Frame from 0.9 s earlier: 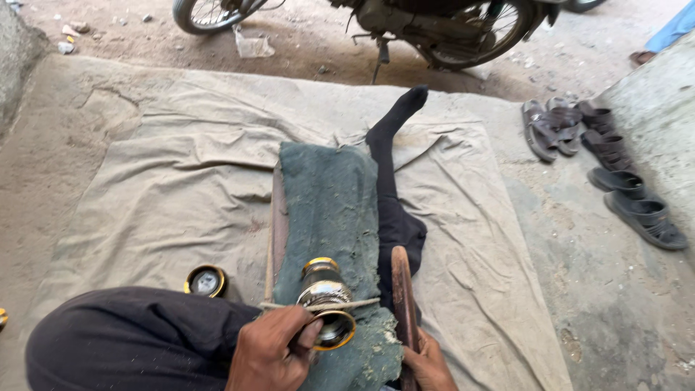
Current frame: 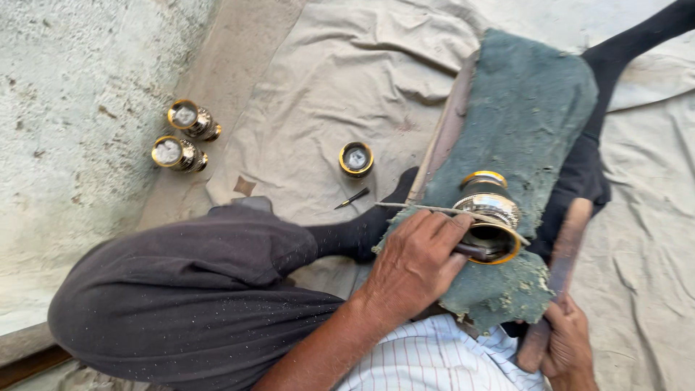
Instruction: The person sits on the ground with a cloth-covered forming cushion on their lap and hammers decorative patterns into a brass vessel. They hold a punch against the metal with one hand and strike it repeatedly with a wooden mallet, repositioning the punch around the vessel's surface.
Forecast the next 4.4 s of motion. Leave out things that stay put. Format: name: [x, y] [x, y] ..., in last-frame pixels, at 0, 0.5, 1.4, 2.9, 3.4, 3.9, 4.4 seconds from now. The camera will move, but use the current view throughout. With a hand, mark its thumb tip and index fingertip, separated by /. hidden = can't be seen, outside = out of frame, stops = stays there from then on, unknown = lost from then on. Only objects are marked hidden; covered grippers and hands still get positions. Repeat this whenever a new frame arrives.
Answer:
wooden mallet stick: [557, 280] [545, 342] hidden hidden hidden [590, 246] [544, 288]
dark metal punch: [471, 251] [475, 299] [481, 379] hidden hidden hidden [290, 251]
metal wristwatch: hidden hidden [244, 340] hidden [277, 339] hidden hidden
left hand: [462, 259]/[469, 217] [463, 371]/[480, 353] outside/[489, 364] [304, 347]/[306, 319] [299, 348]/[298, 309] [303, 366]/[300, 354] [283, 264]/[285, 243]
right hand: [533, 290]/[529, 281] [548, 292]/[544, 281] unknown

